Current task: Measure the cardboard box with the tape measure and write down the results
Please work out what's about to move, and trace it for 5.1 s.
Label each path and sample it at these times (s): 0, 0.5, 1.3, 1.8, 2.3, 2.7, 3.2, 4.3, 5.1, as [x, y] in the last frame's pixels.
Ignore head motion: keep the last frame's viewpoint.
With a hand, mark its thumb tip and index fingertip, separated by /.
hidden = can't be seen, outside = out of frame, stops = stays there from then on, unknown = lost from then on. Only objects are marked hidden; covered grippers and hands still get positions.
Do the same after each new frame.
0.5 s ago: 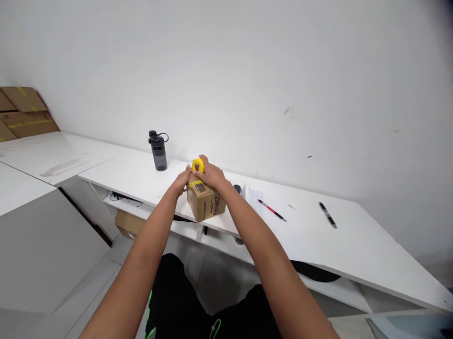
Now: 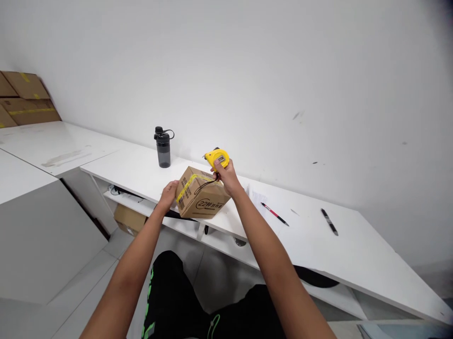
small cardboard box with yellow tape: [201, 195] [206, 202] [209, 200] [209, 196] [208, 197] [208, 199] [204, 191] [212, 180] [212, 180]
yellow tape measure: [217, 158] [197, 175] [216, 180] [241, 186] [240, 186] [211, 179] [201, 187] [257, 217] [252, 208]
red and black pen: [275, 214] [275, 214] [275, 214] [275, 214] [275, 214] [275, 214] [275, 214] [275, 214] [288, 203]
left hand: [179, 181]/[182, 183] [196, 193]/[186, 184] [191, 192]/[189, 180] [189, 190]/[189, 179] [190, 190]/[189, 179] [191, 189]/[188, 177] [187, 189]/[182, 179] [262, 214]/[253, 212] [258, 201]/[252, 202]
right hand: [216, 158]/[219, 160] [196, 180]/[199, 168] [220, 188]/[215, 177] [245, 195]/[240, 184] [240, 193]/[239, 183] [207, 187]/[210, 177] [200, 195]/[204, 180] [295, 236]/[290, 228] [287, 208]/[285, 208]

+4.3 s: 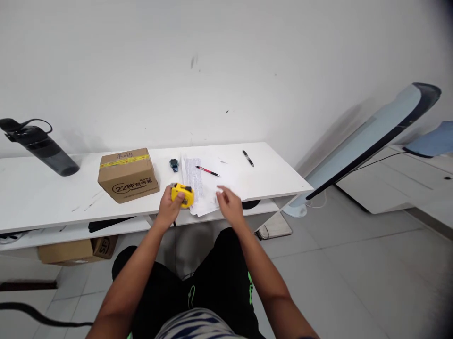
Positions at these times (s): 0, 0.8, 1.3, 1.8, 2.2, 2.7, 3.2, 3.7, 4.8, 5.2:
yellow tape measure: [183, 195] [185, 184] [183, 182] [184, 183] [184, 183] [184, 183] [184, 183] [183, 183] [160, 199] [133, 190]
red and black pen: [208, 171] [210, 166] [211, 187] [210, 188] [210, 188] [209, 187] [207, 188] [206, 188] [169, 187] [169, 187]
left hand: [183, 191]/[180, 190] [185, 177]/[184, 179] [183, 176]/[182, 178] [185, 177]/[182, 178] [185, 177]/[182, 179] [184, 177]/[182, 179] [185, 177]/[182, 178] [184, 177]/[182, 178] [150, 212]/[157, 186] [91, 205]/[119, 181]
right hand: [218, 193]/[216, 188] [210, 171]/[210, 171] [198, 184]/[203, 194] [198, 188]/[206, 195] [199, 188]/[206, 196] [200, 187]/[205, 195] [200, 187]/[205, 196] [201, 187]/[207, 195] [190, 186]/[189, 174] [127, 197]/[138, 174]

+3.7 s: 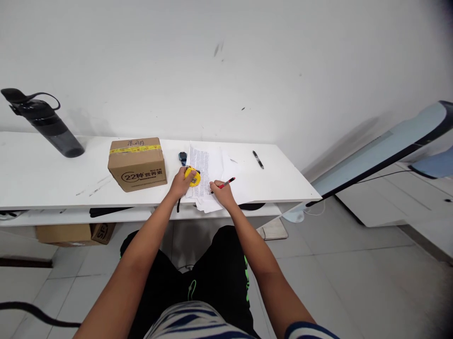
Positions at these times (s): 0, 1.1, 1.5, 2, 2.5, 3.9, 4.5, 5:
small cardboard box with yellow tape: [137, 164] [137, 164] [137, 164] [146, 176] [143, 176] [162, 181] stops
yellow tape measure: [193, 176] [177, 192] [147, 179] [113, 153] [127, 152] [145, 144] [148, 144] [140, 150]
red and black pen: [223, 185] [202, 180] stops
left hand: [195, 170]/[191, 171] [169, 205]/[172, 177] [105, 191]/[132, 167] [122, 161]/[111, 154] [118, 161]/[120, 154] [143, 175]/[111, 171] [137, 159]/[125, 150] [134, 162]/[132, 152]
right hand: [211, 183]/[217, 192] [203, 180]/[201, 168] [142, 185]/[153, 162] [112, 155]/[104, 142] [125, 156]/[121, 146] [141, 148]/[142, 135] [144, 148]/[147, 141] [138, 154]/[139, 147]

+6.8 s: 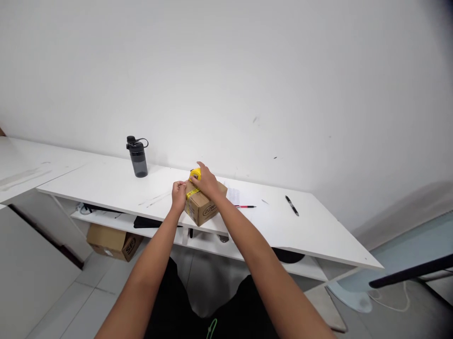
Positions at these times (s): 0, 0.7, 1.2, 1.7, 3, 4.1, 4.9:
small cardboard box with yellow tape: [204, 202] [204, 198] [202, 199] [190, 204] [192, 211] [191, 206] [180, 190]
yellow tape measure: [196, 174] [211, 171] [208, 168] [180, 179] [178, 184] [209, 186] [217, 221]
left hand: [185, 185]/[184, 185] [185, 185]/[185, 184] [172, 192]/[172, 190] [167, 197]/[168, 194] [178, 191]/[175, 184] [178, 188]/[177, 183] [184, 190]/[176, 181]
right hand: [193, 177]/[198, 163] [214, 166]/[220, 167] [210, 160]/[211, 164] [181, 172]/[185, 171] [179, 188]/[175, 174] [205, 192]/[207, 170] [225, 217]/[227, 210]

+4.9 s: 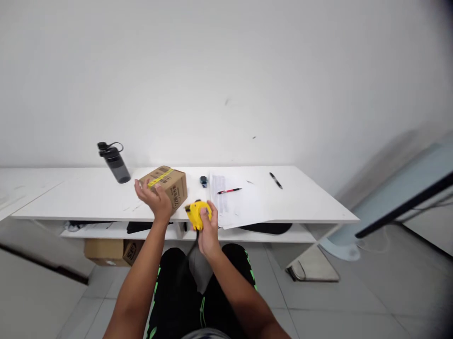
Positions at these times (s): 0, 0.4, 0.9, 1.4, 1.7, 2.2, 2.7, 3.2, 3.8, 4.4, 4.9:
yellow tape measure: [198, 214] [214, 212] [222, 192] [219, 185] stops
red and black pen: [229, 190] [229, 190] [231, 178] [243, 193] [238, 194] [238, 195] [238, 194] [238, 194] [238, 193] [244, 195] [232, 183]
left hand: [160, 190]/[151, 183] [216, 207]/[216, 209] [226, 191]/[221, 194] [222, 184]/[219, 189] [222, 185]/[218, 189] [222, 185]/[218, 189] [222, 185]/[218, 189] [222, 185]/[218, 189] [222, 185]/[218, 184] stops
right hand: [203, 208]/[209, 201] [227, 212]/[223, 205] [241, 180]/[239, 178] [229, 190]/[230, 199] [226, 195]/[233, 201] [226, 195]/[234, 201] [227, 195]/[235, 200] [227, 195]/[236, 201] [227, 195]/[235, 201] [232, 186]/[231, 194] [236, 188]/[241, 182]

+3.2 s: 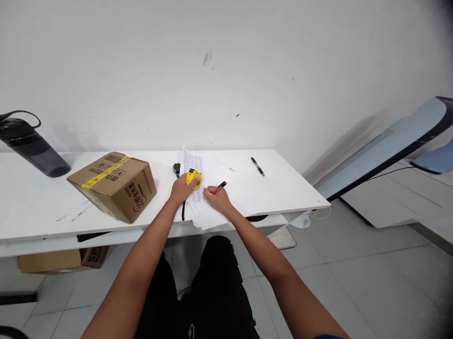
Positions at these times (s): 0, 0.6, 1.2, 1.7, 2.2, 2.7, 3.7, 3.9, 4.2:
red and black pen: [217, 188] [218, 187] [224, 190] [210, 174] [210, 177] [212, 178] [208, 186] [206, 187] [205, 190]
left hand: [198, 178]/[193, 182] [197, 178]/[193, 176] [198, 178]/[190, 175] [196, 178]/[189, 175] [189, 171]/[191, 176] stops
right hand: [205, 190]/[215, 197] [205, 190]/[214, 197] [210, 181]/[209, 189] [215, 181]/[220, 172] [216, 178]/[222, 173] [217, 178]/[224, 173] [205, 191]/[199, 189] [203, 194]/[198, 192] [203, 195]/[197, 194]

